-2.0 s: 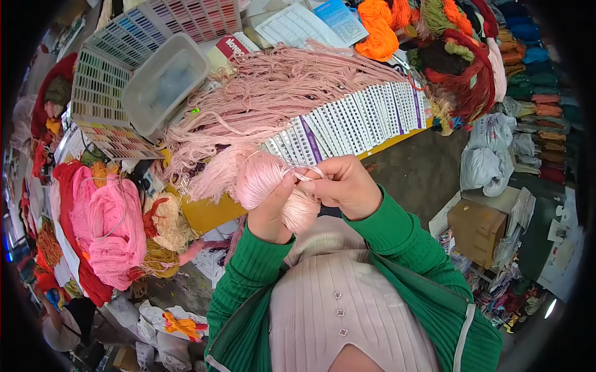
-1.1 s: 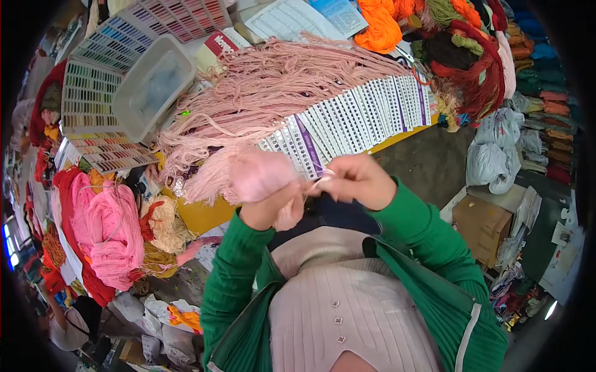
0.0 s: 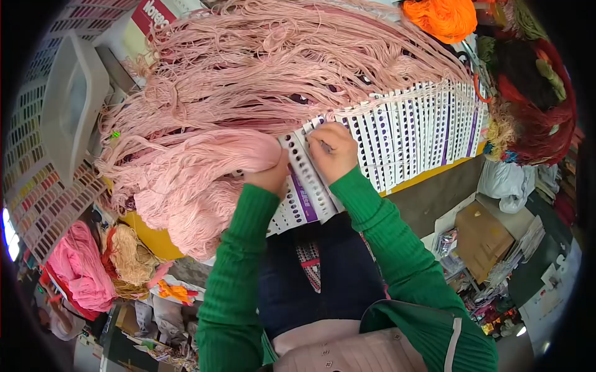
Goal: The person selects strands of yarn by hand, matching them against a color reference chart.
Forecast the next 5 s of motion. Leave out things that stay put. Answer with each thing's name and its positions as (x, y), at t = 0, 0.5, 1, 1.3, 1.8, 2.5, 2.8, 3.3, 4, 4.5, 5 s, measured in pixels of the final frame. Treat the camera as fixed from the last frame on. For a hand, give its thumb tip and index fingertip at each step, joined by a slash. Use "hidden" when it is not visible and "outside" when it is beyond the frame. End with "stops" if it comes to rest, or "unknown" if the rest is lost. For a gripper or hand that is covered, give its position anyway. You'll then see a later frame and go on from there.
pale pink yarn skein: (212, 169) (214, 169) (211, 165) (212, 162) (206, 161) (195, 176) (127, 214) (198, 177) (206, 163) (197, 168) (194, 172)
length of pale pink yarn strands: (391, 101) (374, 109) (378, 113) (376, 114) (364, 113) (236, 161) (180, 168) (193, 142) (265, 151) (254, 150) (231, 157)
left hand: (288, 152)/(283, 152) (282, 147)/(283, 148) (264, 158)/(264, 158) (265, 152)/(262, 150) (249, 166)/(262, 155) (175, 180)/(188, 176) (69, 241)/(77, 221) (273, 158)/(269, 156) (261, 161)/(259, 155) (251, 158)/(256, 147) (192, 171)/(193, 163)
right hand: (312, 141)/(312, 139) (294, 167)/(289, 146) (300, 150)/(297, 137) (299, 150)/(300, 147) (302, 149)/(303, 145) (283, 161)/(281, 133) (278, 162)/(278, 128) (278, 157)/(280, 133) (283, 156)/(285, 135) (279, 150)/(280, 142) (280, 158)/(277, 134)

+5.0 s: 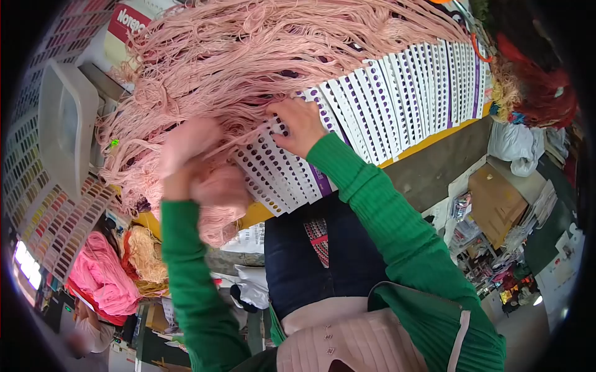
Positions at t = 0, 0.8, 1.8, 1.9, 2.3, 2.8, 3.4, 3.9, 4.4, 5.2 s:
pale pink yarn skein: (197, 163) outside outside outside outside outside (163, 236) (202, 168) (216, 150) (214, 147)
length of pale pink yarn strands: hidden hidden outside outside outside outside (445, 130) (407, 81) (378, 79) (366, 85)
left hand: (194, 163)/(195, 154) outside/(199, 358) outside outside outside outside (110, 289)/(111, 276) (280, 128)/(279, 126) (287, 122)/(288, 121) (253, 139)/(263, 126)
right hand: (278, 137)/(272, 113) outside/(231, 371) outside outside outside outside (573, 150)/(571, 156) (310, 108)/(312, 105) (303, 141)/(298, 109) (306, 126)/(299, 110)

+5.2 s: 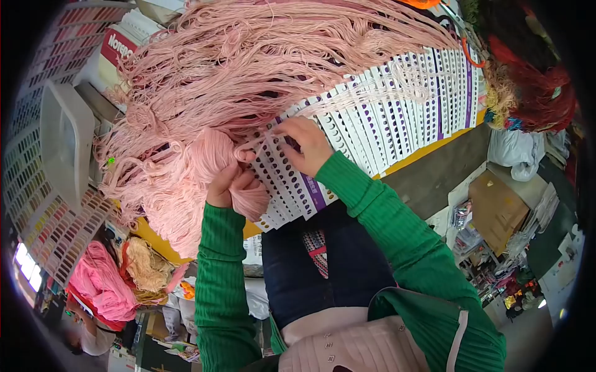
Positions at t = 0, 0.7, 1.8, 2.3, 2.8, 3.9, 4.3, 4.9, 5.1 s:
pale pink yarn skein: (197, 169) (141, 226) outside outside outside outside outside outside outside
length of pale pink yarn strands: (345, 102) (179, 178) hidden hidden hidden hidden hidden hidden hidden
left hand: (233, 161)/(243, 148) (91, 238)/(101, 219) outside outside outside outside outside outside outside
right hand: (286, 146)/(278, 131) (270, 149)/(271, 126) unknown

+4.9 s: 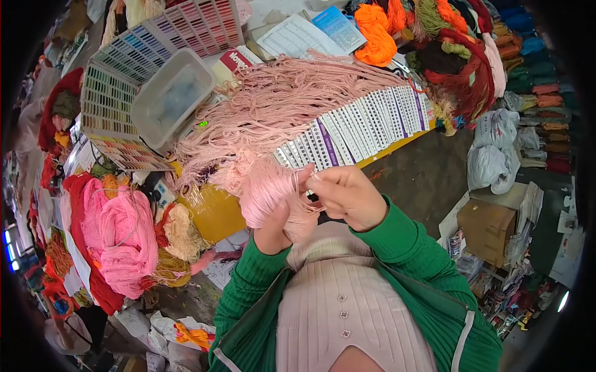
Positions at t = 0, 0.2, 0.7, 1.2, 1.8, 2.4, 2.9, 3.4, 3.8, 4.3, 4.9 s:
pale pink yarn skein: (267, 193) (270, 194) (268, 195) (262, 193) (266, 182) (205, 207) (278, 143) (281, 136) (292, 120) (253, 149) (274, 130)
length of pale pink yarn strands: (310, 177) (316, 181) (316, 181) (310, 180) (322, 184) (417, 103) (368, 99) (365, 103) (361, 103) (278, 146) (299, 122)
left hand: (280, 204)/(306, 172) (286, 208)/(311, 169) (290, 210)/(307, 172) (268, 210)/(297, 177) (270, 187)/(285, 194) (159, 212)/(161, 211) (321, 133)/(318, 133) (320, 130)/(319, 130) (306, 122)/(314, 122) (226, 141)/(234, 141) (308, 132)/(308, 134)
right hand: (315, 186)/(307, 196) (306, 196)/(303, 202) (304, 196)/(300, 199) (322, 189)/(314, 189) (332, 196)/(330, 197) (458, 90)/(458, 92) (327, 120)/(329, 117) (329, 134)/(326, 121) (329, 128)/(327, 120) (321, 131)/(322, 120) (321, 129)/(318, 121)

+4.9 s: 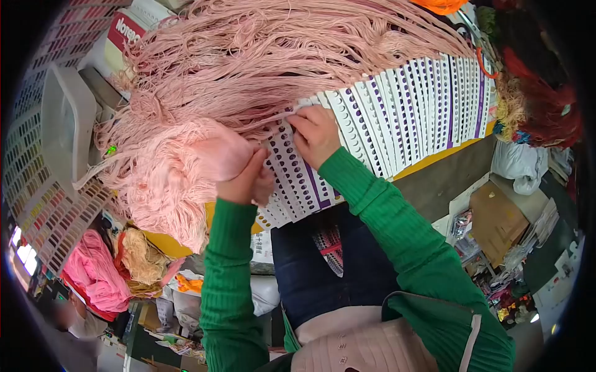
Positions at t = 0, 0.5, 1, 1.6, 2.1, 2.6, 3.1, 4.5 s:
pale pink yarn skein: (194, 163) (208, 153) (200, 151) (206, 159) (217, 156) stops
length of pale pink yarn strands: (247, 129) (272, 124) (261, 140) (274, 147) (276, 146) (272, 144) (278, 146) (282, 144)
left hand: (262, 154)/(265, 153) (279, 143)/(272, 136) (243, 163)/(234, 142) (253, 181)/(270, 162) (271, 158)/(283, 147) stops
right hand: (297, 134)/(290, 120) (286, 149)/(284, 122) (285, 148)/(284, 122) (283, 149)/(283, 122) (282, 163)/(276, 160) (286, 159)/(280, 159) (291, 158)/(284, 155) (293, 156)/(288, 155)

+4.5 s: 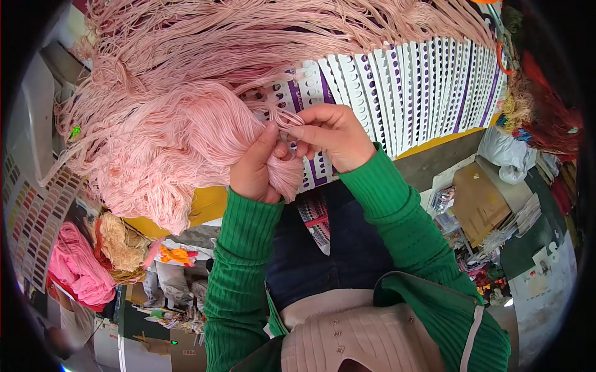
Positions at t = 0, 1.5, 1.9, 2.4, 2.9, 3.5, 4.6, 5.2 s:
pale pink yarn skein: (200, 132) (200, 131) (200, 131) (201, 131) (192, 131) (157, 144) outside outside
length of pale pink yarn strands: (283, 116) (285, 116) (286, 116) (288, 117) (296, 102) (221, 120) hidden hidden
left hand: (265, 128)/(282, 124) (266, 128)/(282, 127) (270, 127)/(283, 123) (273, 128)/(282, 126) (265, 120)/(266, 105) (157, 140)/(152, 126) outside outside
right hand: (297, 131)/(290, 129) (298, 129)/(292, 129) (301, 127)/(292, 128) (299, 133)/(291, 130) (308, 115)/(304, 104) (280, 119)/(282, 89) outside outside

